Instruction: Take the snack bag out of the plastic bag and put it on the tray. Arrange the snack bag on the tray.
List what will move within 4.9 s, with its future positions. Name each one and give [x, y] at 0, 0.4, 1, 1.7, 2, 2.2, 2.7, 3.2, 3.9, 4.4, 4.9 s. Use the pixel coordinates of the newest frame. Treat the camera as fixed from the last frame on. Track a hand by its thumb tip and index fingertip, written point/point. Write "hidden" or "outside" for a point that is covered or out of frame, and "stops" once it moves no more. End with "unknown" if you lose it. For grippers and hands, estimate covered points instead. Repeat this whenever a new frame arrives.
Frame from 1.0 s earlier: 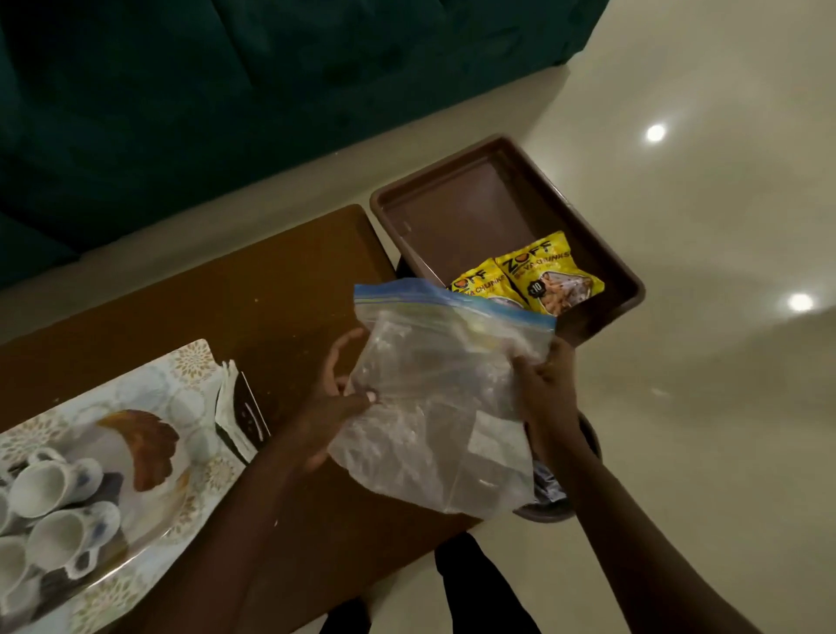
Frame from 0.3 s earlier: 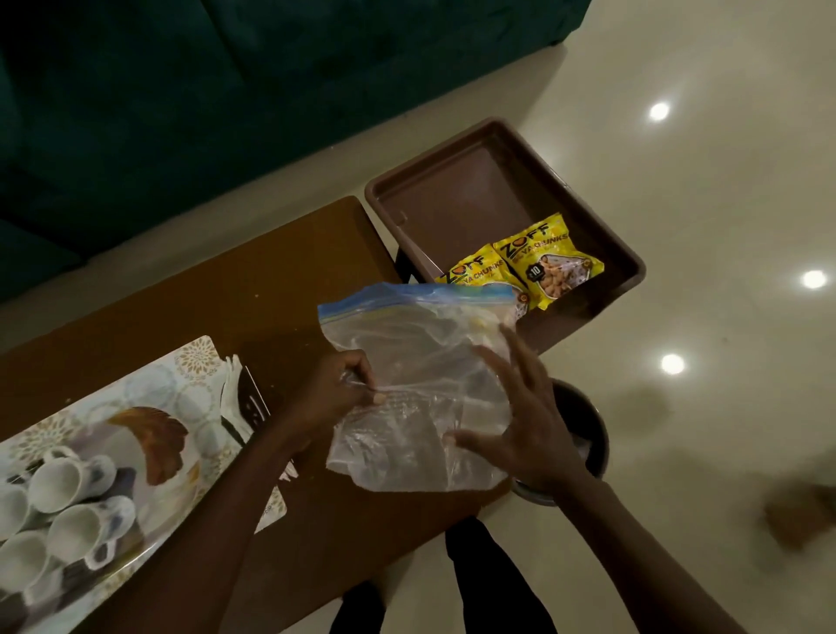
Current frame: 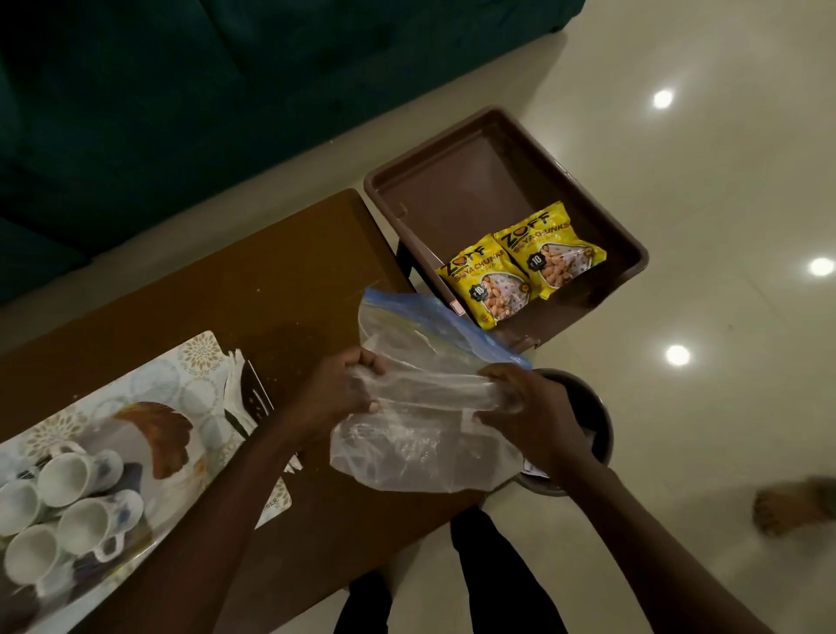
clear zip plastic bag with blue seal: [425, 399] [431, 392] [449, 402] [465, 400] [501, 429] [551, 427] [577, 421] [551, 429] stops
left hand: [379, 409]/[386, 375] [387, 389]/[383, 375] [426, 359]/[403, 340] [469, 377]/[475, 381] [504, 386]/[506, 400] [508, 403]/[506, 410] [514, 397]/[513, 401] [501, 400]/[502, 407] [486, 331]/[475, 328] [514, 269]/[467, 264] [513, 279]/[460, 272]
right hand: [476, 415]/[479, 371] [487, 388]/[488, 371] [484, 416]/[506, 368] [446, 439]/[462, 378] [518, 439]/[519, 407] [579, 446]/[591, 419] [583, 430]/[616, 417] [597, 422]/[599, 412] [599, 311]/[596, 299] [556, 241]/[574, 217] [556, 261]/[564, 249]

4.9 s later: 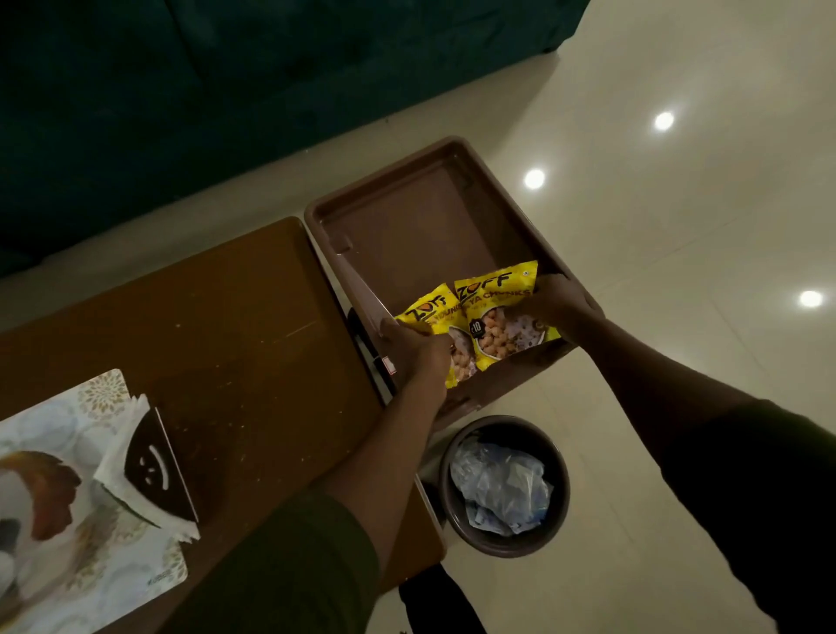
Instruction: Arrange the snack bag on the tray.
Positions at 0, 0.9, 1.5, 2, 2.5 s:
yellow Zoff soya chunks snack bag: [439, 332] [110, 361] outside outside outside
yellow Zoff soya chunks snack bag: [502, 314] [222, 266] outside [33, 508] [9, 528]
left hand: [452, 336]/[398, 321] [52, 381]/[44, 355] outside outside outside
right hand: [504, 316]/[517, 300] [213, 276]/[209, 241] outside outside/[18, 482] outside/[12, 460]

